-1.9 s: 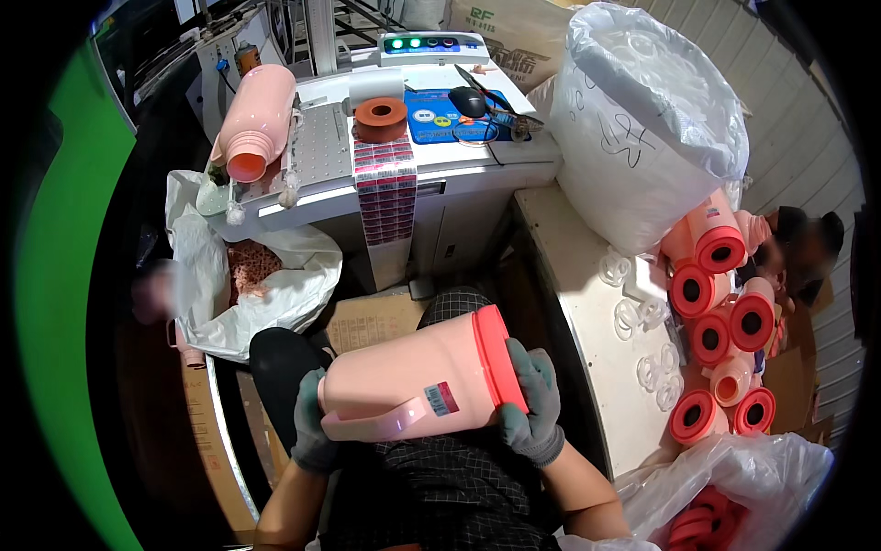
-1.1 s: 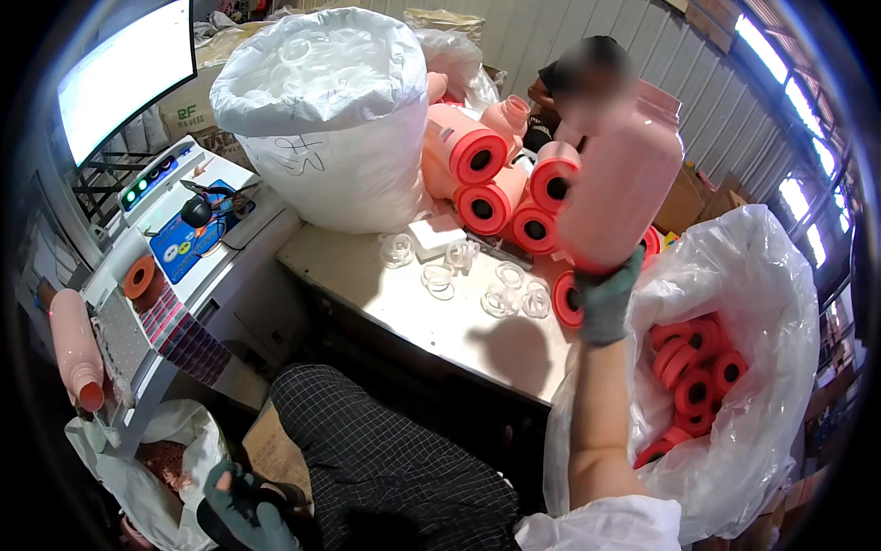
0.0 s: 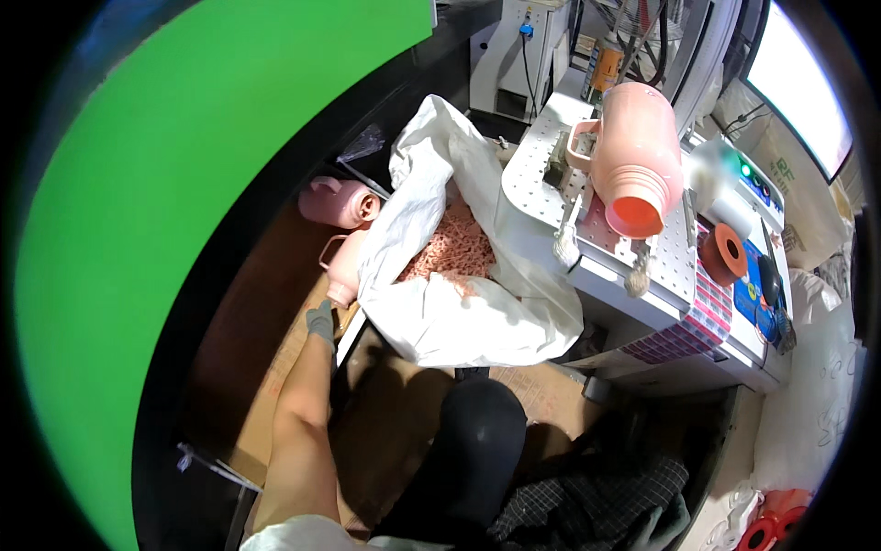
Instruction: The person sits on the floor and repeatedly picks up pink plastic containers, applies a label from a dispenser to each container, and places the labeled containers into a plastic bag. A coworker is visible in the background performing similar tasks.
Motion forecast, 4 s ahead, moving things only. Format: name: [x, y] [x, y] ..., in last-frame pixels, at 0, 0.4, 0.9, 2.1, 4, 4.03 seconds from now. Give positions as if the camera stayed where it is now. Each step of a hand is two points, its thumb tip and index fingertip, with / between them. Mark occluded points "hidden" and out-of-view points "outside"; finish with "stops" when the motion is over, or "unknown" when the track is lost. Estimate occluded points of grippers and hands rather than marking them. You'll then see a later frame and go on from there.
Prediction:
pink plastic jug: [347, 266] [346, 260] [578, 496] outside outside outside
left hand: [330, 300]/[320, 305] [344, 276]/[332, 279] [454, 508]/[458, 493] outside/[624, 545] outside/[655, 527] outside/[656, 534]
right hand: [658, 507]/[678, 495] [661, 508]/[682, 497] [545, 534]/[600, 510] outside [699, 536]/[701, 532] [686, 540]/[690, 535]

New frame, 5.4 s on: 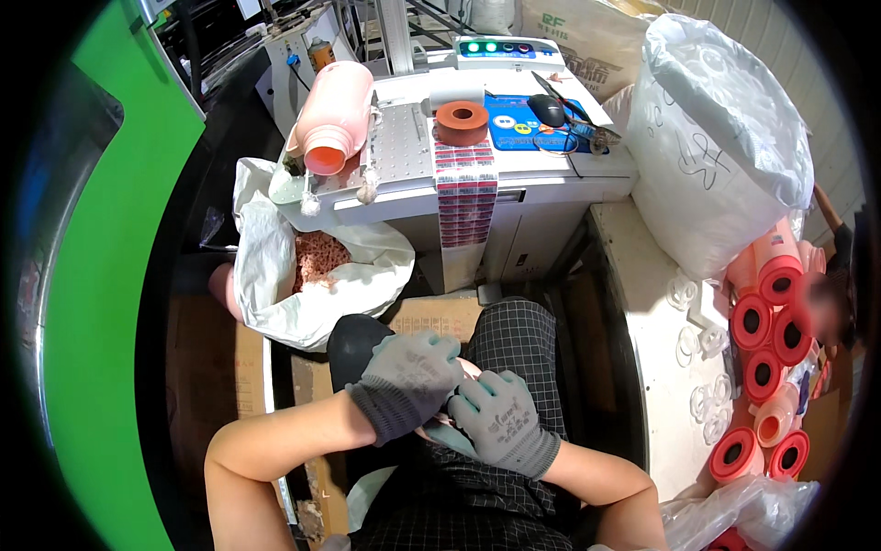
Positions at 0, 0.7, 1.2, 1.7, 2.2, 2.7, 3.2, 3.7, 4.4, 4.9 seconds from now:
pink plastic jug: [454, 386] [454, 394] [456, 394] [456, 393] [515, 415] [559, 347] [564, 349] [561, 353] [559, 348] [537, 197]
small red and grey label: hidden hidden hidden hidden hidden hidden [441, 179] [520, 315] [530, 315] [498, 139]
left hand: [442, 396]/[445, 374] [425, 393]/[434, 362] [439, 393]/[444, 375] [436, 395]/[437, 373] [522, 477]/[536, 441] [435, 181]/[429, 162] [441, 179]/[432, 167] [506, 312]/[507, 314] [440, 313]/[418, 306] [340, 194]/[340, 183]
right hand: [437, 424]/[457, 409] [423, 432]/[435, 421] [429, 431]/[453, 428] [420, 428]/[436, 412] [582, 433]/[581, 404] [565, 437]/[622, 386] [563, 434]/[623, 390] [548, 441]/[614, 399] [558, 435]/[617, 387] [565, 301]/[625, 242]

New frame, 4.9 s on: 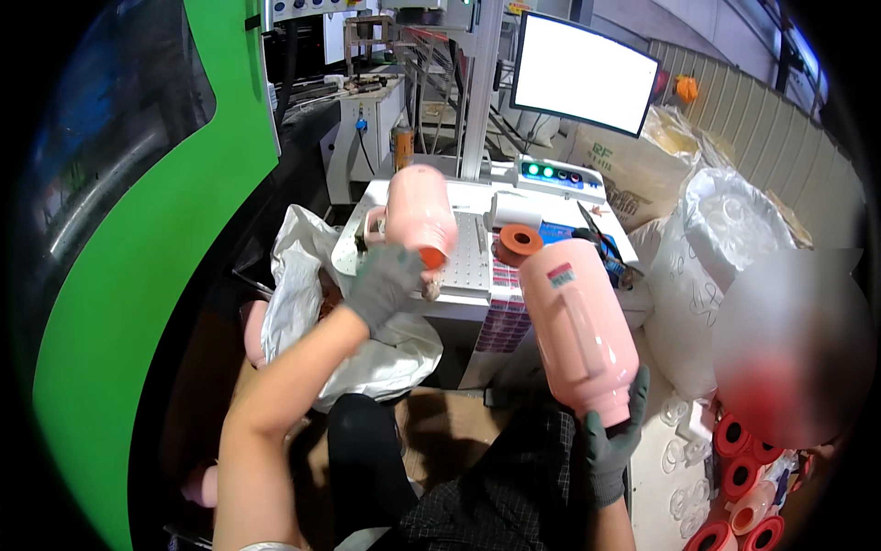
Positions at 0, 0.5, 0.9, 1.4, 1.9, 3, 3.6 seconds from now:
pink plastic jug: [420, 215] [431, 487] [444, 483] [483, 506] [502, 506] [532, 466] [514, 483]
pink plastic jug: [580, 328] [414, 203] [435, 198] [417, 207] stops
red round base cap: hidden hidden hidden hidden hidden [667, 471] [587, 482]
left hand: [409, 284]/[411, 274] [445, 488]/[442, 475] [451, 495]/[446, 469] [425, 470]/[447, 431] [461, 467]/[477, 432] [458, 461]/[441, 435] [425, 463]/[422, 468]
right hand: [588, 412]/[640, 370] [402, 264]/[407, 211] [398, 244]/[410, 205] [643, 498]/[682, 480] unknown

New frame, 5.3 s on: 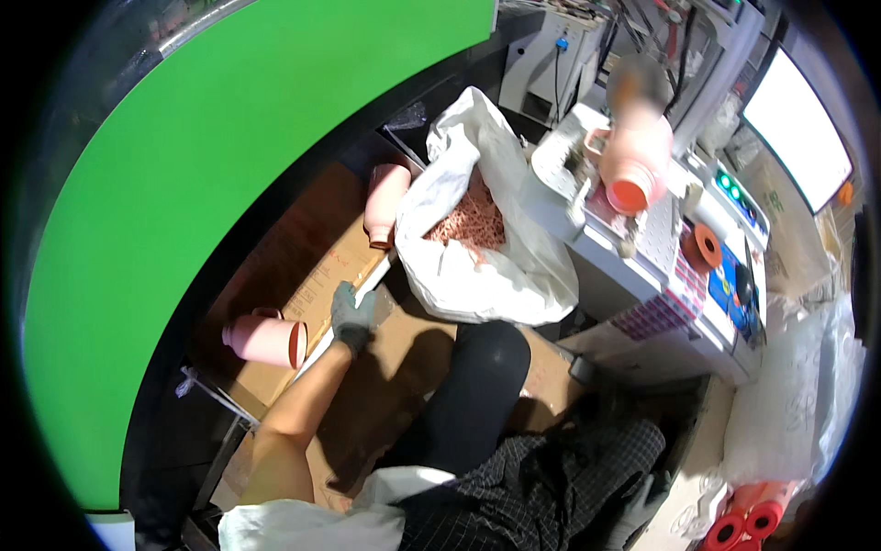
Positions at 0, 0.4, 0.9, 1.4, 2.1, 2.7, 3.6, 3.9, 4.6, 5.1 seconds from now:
pink plastic jug: [385, 202] [379, 204] [359, 227] [612, 487] [588, 472] [609, 476] [624, 510] [626, 511] [640, 495] [631, 473]
small pink plastic sprue: hidden hidden hidden [580, 485] [631, 481] [675, 472] hidden hidden hidden hidden
left hand: [380, 291]/[357, 284] [380, 236]/[350, 245] [351, 286]/[359, 281] [519, 508]/[534, 454] [557, 538]/[605, 505] [544, 536]/[575, 503] [551, 506]/[597, 471] [555, 500]/[609, 479] [557, 490]/[596, 474] [565, 470]/[571, 456]
right hand: [642, 485]/[664, 478] [648, 470]/[669, 466] [614, 453]/[647, 444] [548, 512]/[602, 448] [559, 532]/[569, 528] [676, 461]/[676, 446] [638, 531]/[641, 530] outside [575, 496]/[606, 474] [552, 480]/[569, 461]

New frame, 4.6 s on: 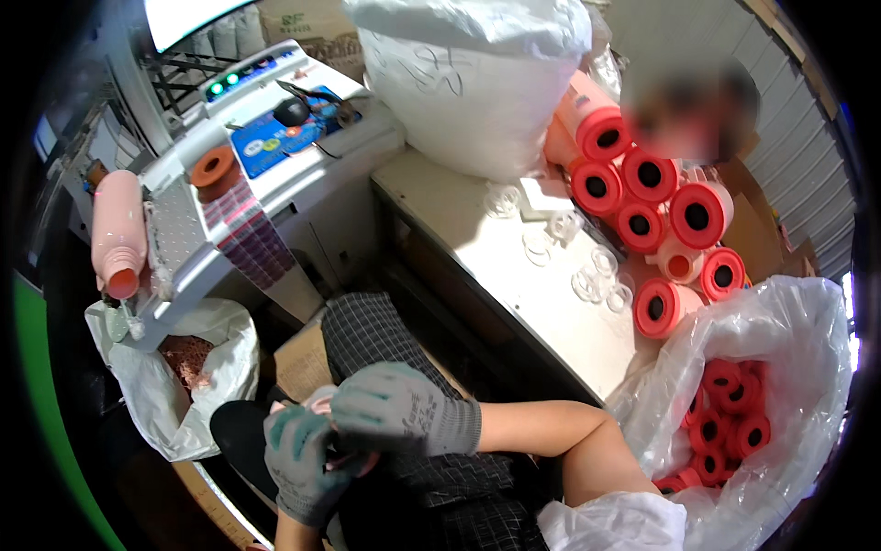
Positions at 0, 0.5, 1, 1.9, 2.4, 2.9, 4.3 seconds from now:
pink plastic jug: [335, 427] [300, 432] [311, 446] [351, 443] [402, 302] [397, 308] [405, 297]
small red and grey label: hidden hidden hidden hidden hidden [235, 228] [369, 266]
left hand: [364, 448]/[340, 422] [329, 446]/[311, 439] [304, 418]/[291, 405] [424, 453]/[390, 417] [248, 281]/[230, 262] [239, 228]/[228, 221] [197, 341]/[174, 334]
right hand: [356, 452]/[334, 420] [333, 464]/[320, 439] [331, 456]/[333, 434] [443, 419]/[440, 369] [490, 356]/[497, 311] [448, 386]/[485, 311] [459, 365]/[493, 296]

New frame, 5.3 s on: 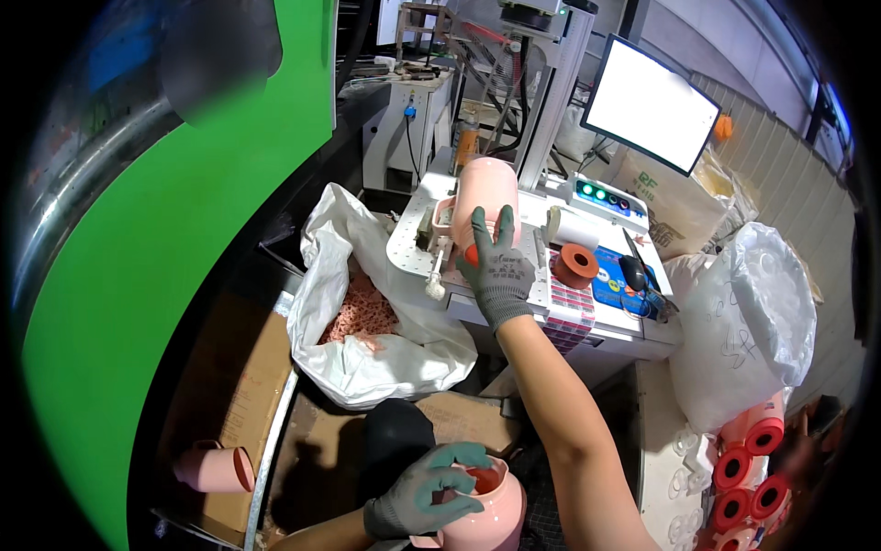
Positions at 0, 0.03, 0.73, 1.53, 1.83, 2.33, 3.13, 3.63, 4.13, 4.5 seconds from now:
pink plastic jug: [480, 507] [476, 509] [517, 525] [498, 474] [523, 482] [549, 493] [563, 526] [563, 538] [578, 499] [683, 510]
pink plastic jug: [485, 204] [484, 205] [533, 233] stops
red round base cap: hidden hidden hidden hidden hidden [612, 496] outside outside [631, 518] [718, 517]
small red and grey label: hidden hidden hidden [483, 512] [514, 496] [546, 495] outside outside [589, 529] [682, 520]
left hand: [483, 515]/[478, 492] [479, 518]/[476, 489] [463, 497]/[485, 447] [458, 425]/[469, 403] [452, 445]/[455, 428] [442, 455]/[454, 469] [484, 471]/[480, 457] [487, 468]/[487, 454] [478, 437]/[483, 423] [554, 474]/[565, 453]
right hand: [464, 267]/[479, 213] [461, 265]/[475, 213] [575, 483]/[619, 455] unknown

